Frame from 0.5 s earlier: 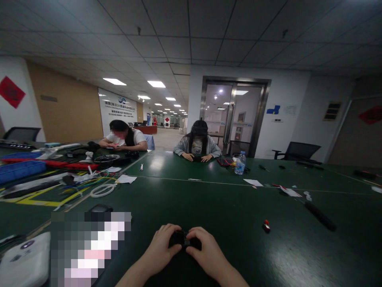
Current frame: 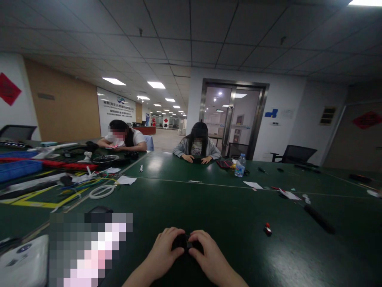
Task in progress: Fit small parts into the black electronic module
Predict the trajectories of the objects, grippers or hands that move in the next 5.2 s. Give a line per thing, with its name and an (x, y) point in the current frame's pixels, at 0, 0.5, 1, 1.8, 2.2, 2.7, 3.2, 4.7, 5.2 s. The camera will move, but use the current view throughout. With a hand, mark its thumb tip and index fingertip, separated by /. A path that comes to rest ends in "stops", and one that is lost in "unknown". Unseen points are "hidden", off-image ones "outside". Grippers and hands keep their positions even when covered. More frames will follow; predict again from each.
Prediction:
small silver metal part: (189, 245) (189, 244) (190, 239) (208, 218) (213, 213) (217, 215) (216, 215) (196, 234) (189, 245)
right hand: (193, 251)/(188, 245) (193, 251)/(188, 245) (193, 245)/(189, 239) (210, 219)/(206, 212) (216, 215)/(212, 209) (221, 212)/(214, 211) (218, 212)/(213, 212) (198, 237)/(194, 231) (192, 250)/(187, 246)

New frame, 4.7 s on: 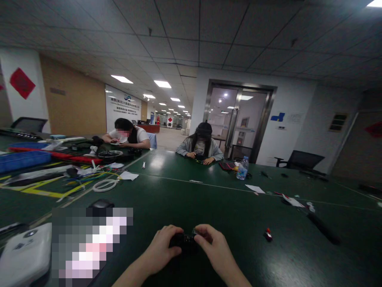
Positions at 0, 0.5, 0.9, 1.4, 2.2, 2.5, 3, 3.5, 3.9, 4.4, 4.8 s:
small silver metal part: (195, 234) (187, 243) (187, 244) (187, 243) (187, 244) (187, 244) (191, 234) (204, 219) (212, 213) (217, 211) (218, 211)
right hand: (196, 236)/(192, 230) (190, 249)/(185, 244) (191, 253)/(186, 243) (194, 253)/(190, 234) (190, 253)/(186, 243) (190, 251)/(186, 242) (194, 240)/(191, 232) (205, 222)/(203, 213) (213, 216)/(212, 206) (218, 214)/(218, 207) (220, 214)/(219, 208)

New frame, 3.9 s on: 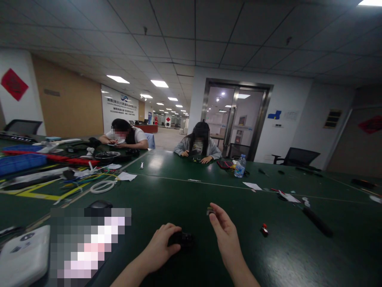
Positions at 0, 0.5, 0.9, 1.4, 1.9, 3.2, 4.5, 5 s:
small silver metal part: (209, 210) (214, 208) (216, 209) (215, 210) (217, 209) (225, 208) stops
right hand: (211, 213)/(210, 204) (215, 211)/(215, 205) (217, 211)/(217, 205) (217, 211)/(217, 207) (219, 211)/(219, 205) (228, 208)/(226, 203) (233, 207)/(226, 207) (232, 206)/(227, 205)

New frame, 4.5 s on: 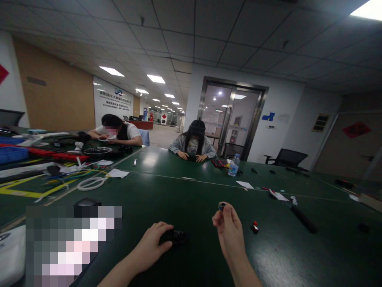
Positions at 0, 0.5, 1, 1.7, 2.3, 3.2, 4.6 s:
small silver metal part: (221, 206) (220, 207) (210, 208) (194, 215) (179, 233) (177, 238) (179, 232)
left hand: (170, 244)/(175, 228) (170, 243)/(175, 228) (169, 245)/(175, 228) (169, 245)/(176, 229) (169, 246)/(176, 229) (169, 245)/(175, 229) (169, 238)/(175, 216)
right hand: (225, 205)/(219, 205) (225, 205)/(220, 203) (212, 210)/(210, 205) (195, 217)/(194, 211) (181, 238)/(178, 233) (180, 246)/(176, 233) (183, 241)/(182, 221)

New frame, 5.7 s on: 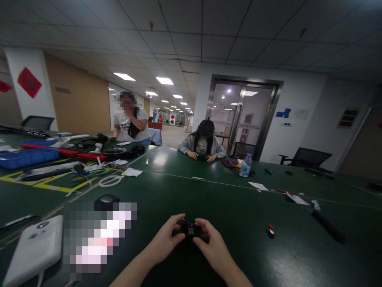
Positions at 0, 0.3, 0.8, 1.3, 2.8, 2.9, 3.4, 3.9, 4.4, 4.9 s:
small silver metal part: (191, 230) (191, 231) (192, 228) (191, 229) (194, 237) (193, 238) (192, 238) (192, 234) (194, 231) (195, 229)
right hand: (196, 240)/(194, 220) (196, 240)/(194, 220) (197, 237)/(196, 217) (197, 237)/(193, 221) (195, 249)/(194, 232) (194, 248)/(194, 233) (193, 243)/(191, 235) (195, 242)/(191, 232) (197, 238)/(193, 228) (197, 237)/(193, 228)

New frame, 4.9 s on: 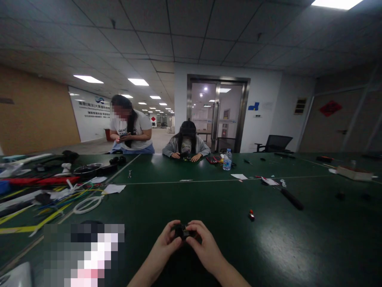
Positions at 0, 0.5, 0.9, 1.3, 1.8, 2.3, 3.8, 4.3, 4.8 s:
black electronic module: (183, 231) (184, 233) (184, 234) (180, 236) (180, 241) (181, 239) stops
small silver metal part: (186, 233) (187, 234) (186, 235) (182, 237) (183, 242) (183, 240) (209, 215) stops
left hand: (182, 237)/(181, 222) (183, 237)/(182, 224) (182, 240)/(181, 225) (178, 245)/(178, 232) (179, 251)/(179, 234) (179, 249)/(179, 232) (179, 253)/(179, 233) (180, 249)/(180, 234) (179, 250)/(179, 233)
right hand: (189, 240)/(184, 233) (190, 239)/(185, 234) (190, 241)/(185, 234) (186, 243)/(181, 236) (186, 246)/(182, 240) (187, 246)/(182, 237) (211, 217)/(209, 211) (211, 217)/(212, 208) (210, 217)/(209, 211)

